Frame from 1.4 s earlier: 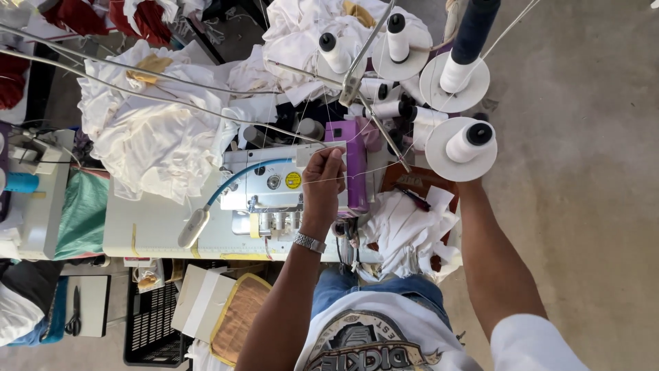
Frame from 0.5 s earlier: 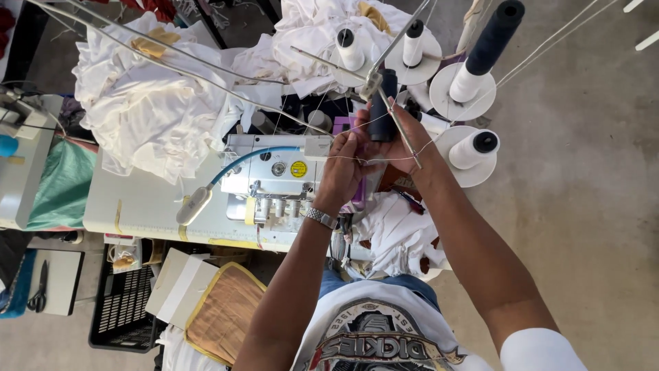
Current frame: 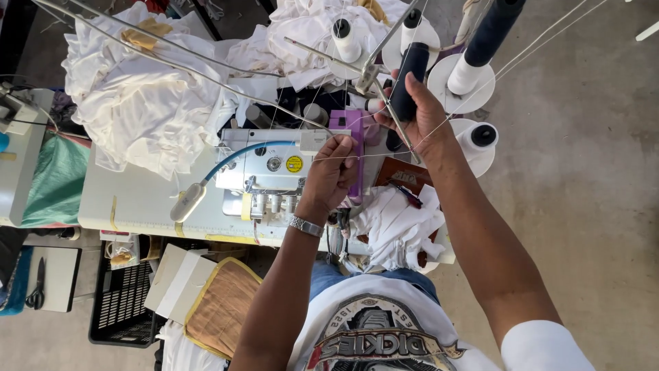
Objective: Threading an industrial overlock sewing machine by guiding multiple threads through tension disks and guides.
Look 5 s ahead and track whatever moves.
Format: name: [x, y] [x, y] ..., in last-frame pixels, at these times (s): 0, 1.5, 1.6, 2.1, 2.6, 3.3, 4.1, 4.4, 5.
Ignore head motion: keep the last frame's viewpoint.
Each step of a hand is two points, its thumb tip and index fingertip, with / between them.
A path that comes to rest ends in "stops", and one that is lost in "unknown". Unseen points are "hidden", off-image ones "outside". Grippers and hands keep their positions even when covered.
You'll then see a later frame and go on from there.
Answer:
white thread strand: [348, 137] [304, 115] [310, 113] [310, 113] [318, 112] [322, 100] [341, 112] [338, 113] [369, 124]
left hand: [346, 138]/[353, 141] [300, 122]/[308, 121] [305, 121]/[313, 120] [307, 119]/[316, 118] [314, 115]/[322, 115] [319, 103]/[325, 106] [340, 118]/[347, 124] [335, 121]/[344, 126] [355, 167]/[360, 161]
right hand: [410, 73]/[393, 75] [364, 100]/[371, 72] [361, 102]/[369, 75] [339, 109]/[338, 91] [349, 107]/[346, 88] [350, 95]/[329, 79] [352, 93]/[337, 75] [349, 99]/[343, 90] [359, 93]/[374, 98]

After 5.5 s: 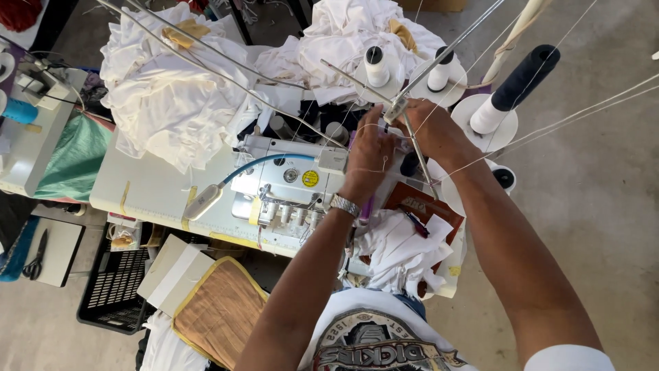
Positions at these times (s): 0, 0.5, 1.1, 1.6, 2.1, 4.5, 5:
brown seat cushion with yellow trim: [219, 309] [219, 309] [219, 309] [219, 309] [219, 309] [196, 334] [239, 320]
left hand: [389, 138]/[382, 109] [383, 130]/[389, 133] [381, 109]/[387, 107] [390, 111]/[387, 103] [376, 131]/[362, 120] [236, 334]/[233, 330] [256, 337]/[249, 352]
right hand: [393, 123]/[406, 129] [400, 114]/[411, 127] [404, 109]/[406, 120] [390, 109]/[401, 119] [382, 119]/[389, 121] unknown

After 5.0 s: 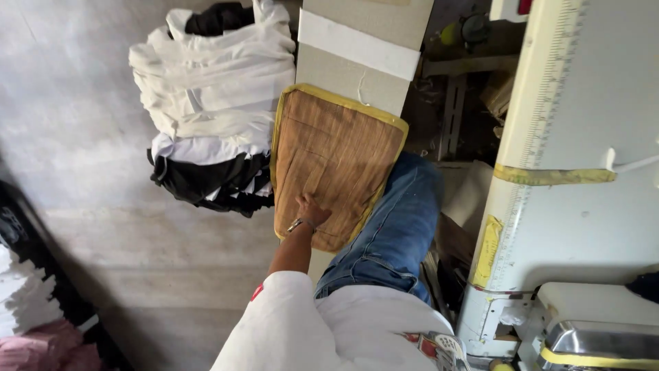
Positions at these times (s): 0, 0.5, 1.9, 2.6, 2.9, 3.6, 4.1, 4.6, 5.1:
hinged steel cloth plate with yellow tape: [602, 345] [602, 345] [604, 317] [599, 262] stops
brown seat cushion with yellow trim: [335, 165] [404, 256] [404, 256] [404, 256] [404, 256] [404, 256] hidden hidden hidden
left hand: [332, 211]/[309, 197] [388, 161]/[389, 157] [524, 363]/[587, 338] outside outside outside outside outside [582, 368]/[578, 370]

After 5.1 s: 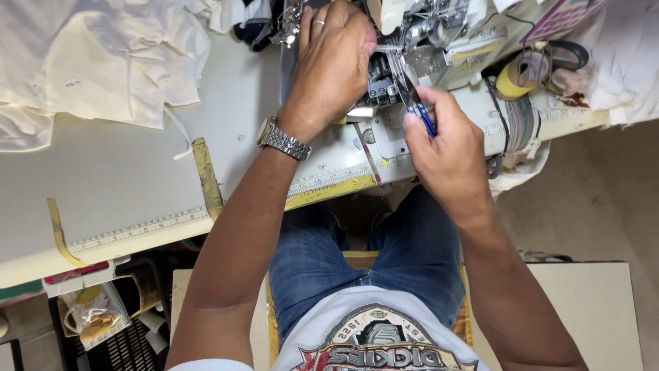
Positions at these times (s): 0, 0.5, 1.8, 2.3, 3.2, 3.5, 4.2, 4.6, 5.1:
blue and red thread snips: [417, 106] [393, 86] [488, 109] [488, 109] [488, 109] [488, 109] [488, 109] [471, 108] [449, 173]
white thread strand: [385, 48] hidden [318, 204] [330, 186] [344, 189] [340, 194] [377, 237] [337, 211] hidden
right hand: [413, 118]/[419, 91] [396, 88]/[407, 84] [380, 132]/[356, 117] [359, 254]/[354, 249] [388, 239]/[372, 235] [394, 141]/[378, 121] [426, 265]/[422, 272] [505, 128]/[490, 101] [447, 179]/[450, 184]

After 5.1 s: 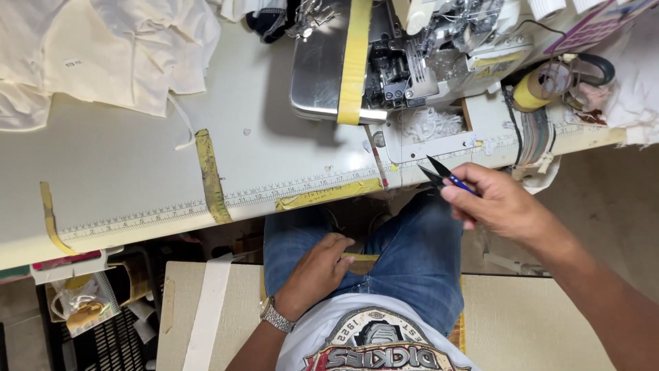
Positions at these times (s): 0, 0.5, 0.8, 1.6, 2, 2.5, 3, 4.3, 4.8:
blue and red thread snips: [451, 181] [433, 151] [412, 150] [509, 132] stops
left hand: [352, 260]/[354, 242] [355, 268]/[359, 254] [363, 268]/[367, 255] [338, 202]/[350, 187] [378, 72]/[384, 41] [395, 47]/[414, 48] [389, 54]/[387, 54] unknown
right hand: [449, 188]/[451, 192] [431, 154]/[450, 153] [415, 150]/[430, 152] [630, 107]/[621, 106] outside [439, 165]/[453, 166] [548, 242]/[540, 241] [476, 215]/[472, 213] [464, 216]/[465, 221]

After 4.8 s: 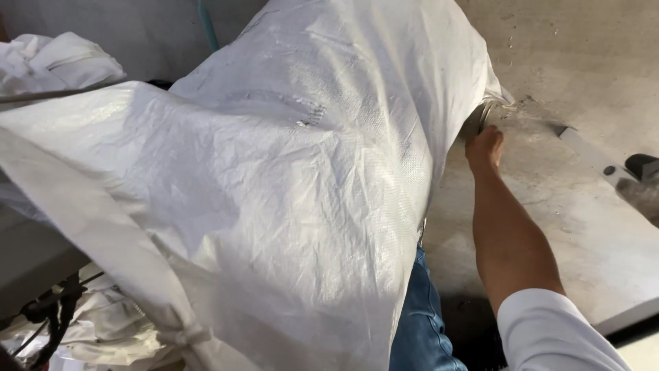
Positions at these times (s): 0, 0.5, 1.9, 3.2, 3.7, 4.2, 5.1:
metal tweezers: [484, 116] [468, 226] outside outside outside outside hidden
right hand: [475, 137]/[484, 135] [454, 227]/[460, 229] outside outside outside outside outside

